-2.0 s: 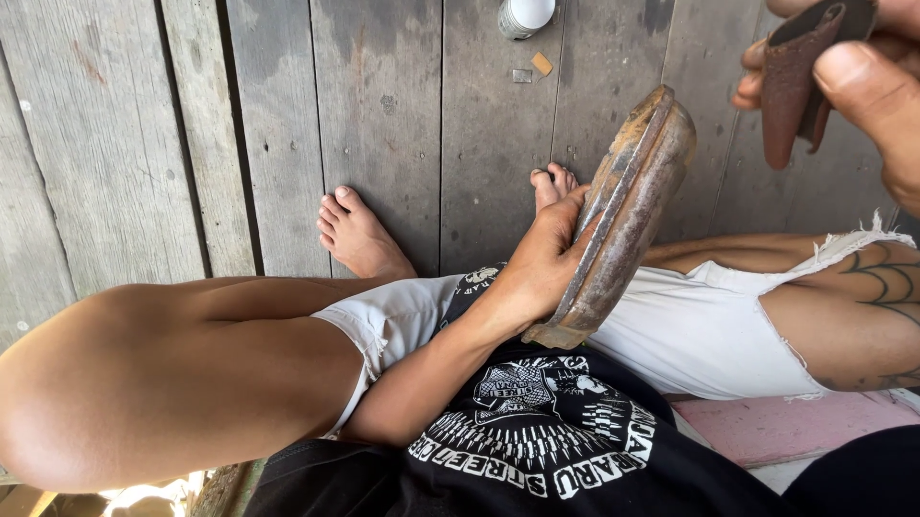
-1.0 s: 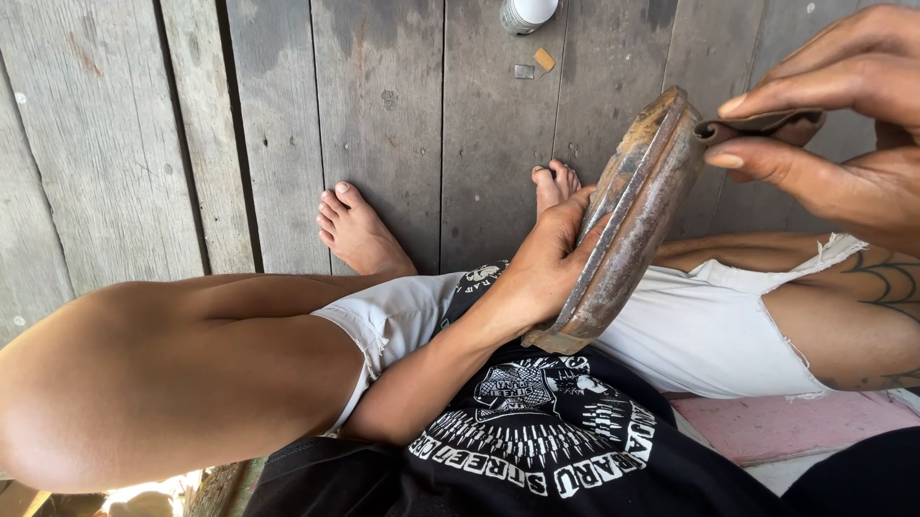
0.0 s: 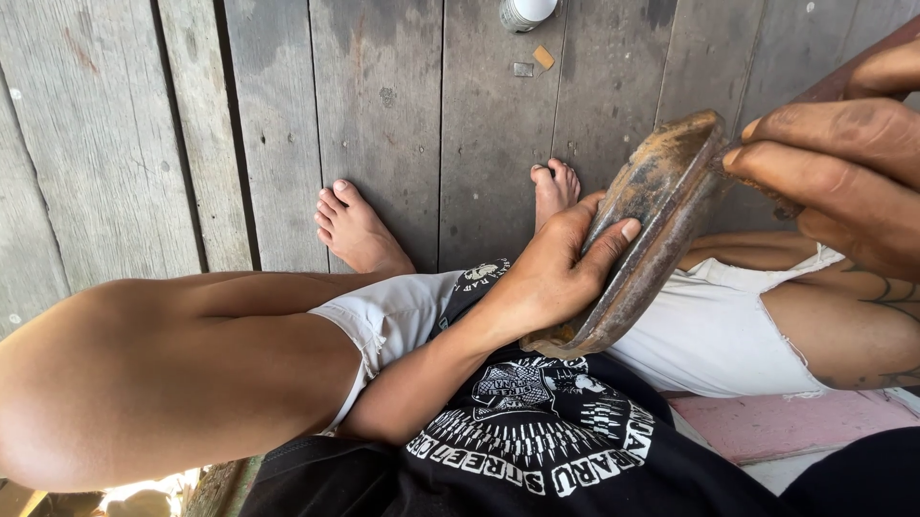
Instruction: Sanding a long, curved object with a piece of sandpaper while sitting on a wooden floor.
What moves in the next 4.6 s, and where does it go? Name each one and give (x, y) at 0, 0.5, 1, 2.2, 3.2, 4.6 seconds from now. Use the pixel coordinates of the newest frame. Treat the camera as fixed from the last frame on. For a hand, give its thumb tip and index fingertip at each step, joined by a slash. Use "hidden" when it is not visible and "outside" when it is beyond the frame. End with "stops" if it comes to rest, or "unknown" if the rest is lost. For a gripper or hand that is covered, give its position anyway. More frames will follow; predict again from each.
rusty curved metal cover: (650, 233) (637, 233) (631, 227) (639, 226) (622, 216) (614, 237)
folded reddish-brown sandpaper: (819, 98) (792, 84) (795, 83) (807, 77) (752, 81) (788, 56)
left hand: (631, 234)/(632, 213) (623, 231)/(620, 212) (618, 226)/(610, 191) (619, 223)/(623, 217) (608, 216)/(597, 182) (619, 246)/(642, 226)
right hand: (782, 179)/(737, 164) (736, 166)/(707, 157) (758, 155)/(691, 160) (783, 148)/(724, 155) (716, 180)/(672, 165) (731, 114)/(700, 128)

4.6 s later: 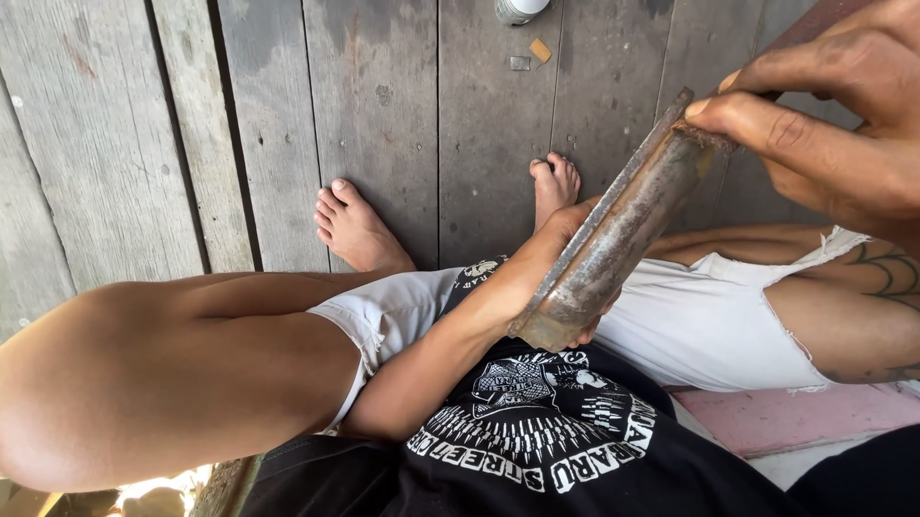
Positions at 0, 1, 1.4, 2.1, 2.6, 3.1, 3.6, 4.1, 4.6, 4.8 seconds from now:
rusty curved metal cover: (615, 230) (603, 233) (608, 227) (613, 223) (606, 227) (604, 219) (598, 219) (593, 220) (592, 213) (591, 210)
folded reddish-brown sandpaper: (791, 43) (769, 43) (766, 69) (720, 114) (749, 32) (729, 74) (722, 51) (721, 60) (723, 42) (715, 42)
left hand: (620, 239)/(643, 219) (608, 236)/(625, 242) (608, 231)/(624, 243) (610, 233)/(628, 221) (612, 241)/(627, 218) (604, 224)/(623, 208) (602, 225)/(622, 203) (604, 219)/(612, 223) (597, 214)/(609, 218) (596, 211)/(608, 221)
right hand: (733, 104)/(701, 118) (702, 104)/(672, 113) (719, 69)/(693, 89) (708, 101)/(707, 97) (691, 98)/(674, 109) (711, 106)/(669, 98) (690, 107)/(646, 124) (681, 125)/(639, 138) (696, 90)/(650, 103) (686, 107)/(639, 122)

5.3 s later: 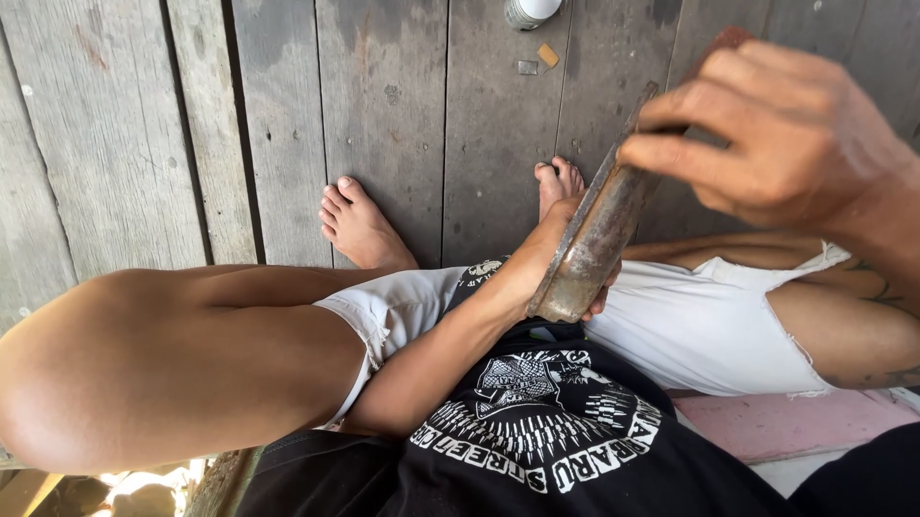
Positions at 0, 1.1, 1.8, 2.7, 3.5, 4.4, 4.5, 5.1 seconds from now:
folded reddish-brown sandpaper: (712, 60) (732, 47) (730, 47) (757, 48) (741, 51) (755, 33) (756, 40) (762, 39)
left hand: (601, 211)/(616, 223) (607, 225)/(606, 193) (607, 217)/(612, 225) (605, 218)/(621, 232) (608, 239)/(626, 220) (606, 241)/(618, 207) (609, 246)/(615, 210) (607, 238)/(608, 191)
right hand: (683, 138)/(638, 138) (698, 112)/(649, 124) (686, 120)/(642, 125) (723, 123)/(679, 126) (707, 109)/(662, 111) (712, 86)/(678, 101) (706, 103)/(668, 114) (698, 94)/(672, 109)

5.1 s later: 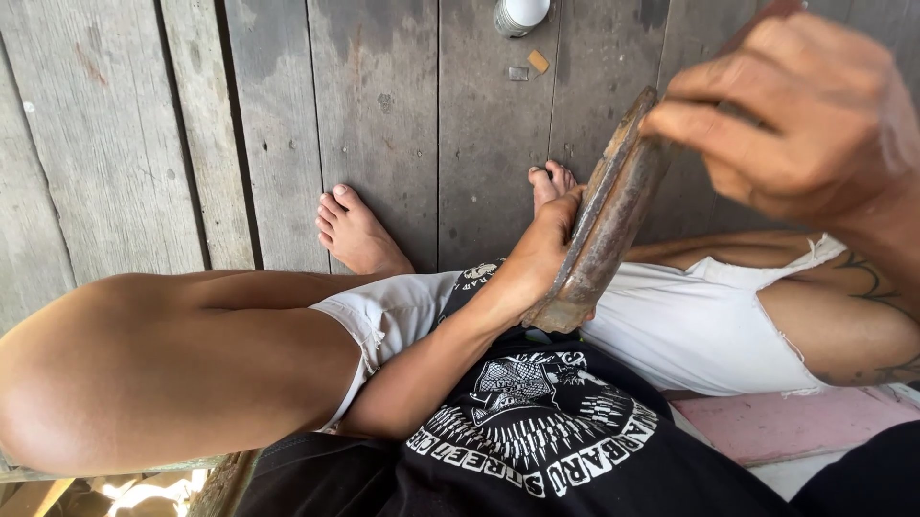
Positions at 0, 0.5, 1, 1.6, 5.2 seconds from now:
rusty curved metal cover: (604, 215) (599, 215) (604, 213) (610, 214) (511, 56)
folded reddish-brown sandpaper: (747, 37) (731, 53) (727, 65) (721, 79) hidden
left hand: (602, 237)/(603, 190) (601, 236)/(597, 191) (607, 238)/(612, 194) (610, 237)/(615, 202) (513, 79)/(563, 81)
right hand: (687, 93)/(662, 108) (689, 118)/(649, 131) (677, 138)/(645, 146) (666, 154)/(635, 163) unknown

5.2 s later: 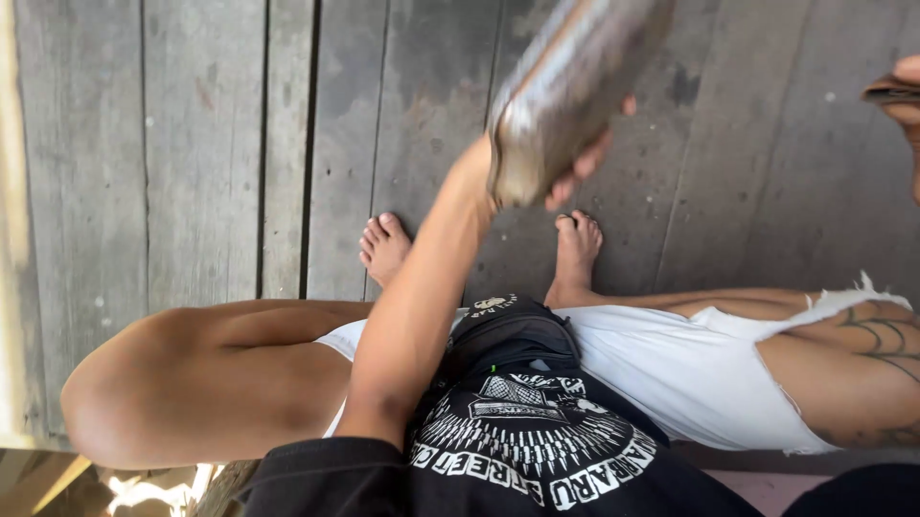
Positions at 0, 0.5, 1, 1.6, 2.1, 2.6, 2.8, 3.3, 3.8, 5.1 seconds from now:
rusty curved metal cover: (578, 79) (670, 220) (701, 231) (687, 214) (674, 198) (659, 196) (661, 196) (677, 202) (686, 212) (658, 203)
folded reddish-brown sandpaper: hidden (907, 130) (909, 85) (848, 95) (829, 80) (751, 142) (791, 102) (851, 77) (852, 60) (827, 57)
left hand: (577, 99)/(622, 108) (595, 161)/(698, 242) (687, 201)/(691, 238) (669, 181)/(671, 202) (659, 179)/(656, 202) (649, 181)/(642, 209) (651, 180)/(641, 209) (656, 186)/(653, 215) (668, 189)/(666, 222) (646, 182)/(658, 193)

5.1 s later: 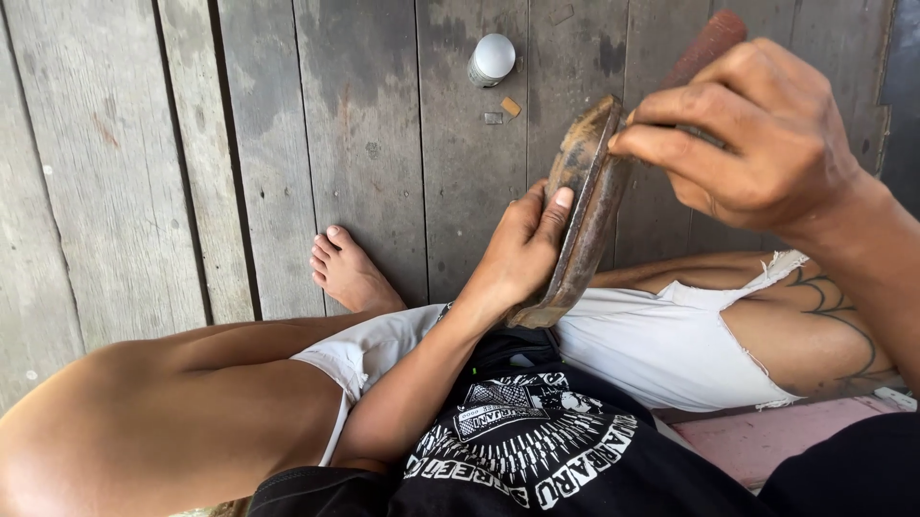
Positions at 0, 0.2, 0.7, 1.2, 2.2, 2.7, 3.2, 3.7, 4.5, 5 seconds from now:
rusty curved metal cover: (581, 213) (575, 201) (587, 211) (593, 220) (582, 227) (594, 223) (585, 230) stops
folded reddish-brown sandpaper: (690, 65) (700, 60) (704, 69) (734, 43) (721, 78) (670, 139) (643, 165) (639, 169) (719, 60) (704, 68)
left hand: (564, 196)/(580, 201) (553, 184)/(558, 174) (612, 261)/(585, 185) (578, 242)/(580, 167) (574, 221)/(579, 175) (579, 226)/(578, 177) (583, 222)/(577, 188) (578, 218)/(592, 197) (573, 211)/(583, 185) (570, 205)/(583, 189)
right hand: (652, 116)/(623, 131) (654, 108)/(634, 127) (652, 134)/(627, 155) (670, 89)/(661, 113) (635, 126)/(644, 133) (654, 101)/(672, 105) (645, 125)/(639, 134) (640, 125)/(630, 140) (652, 95)/(644, 115) (649, 112)/(622, 135)

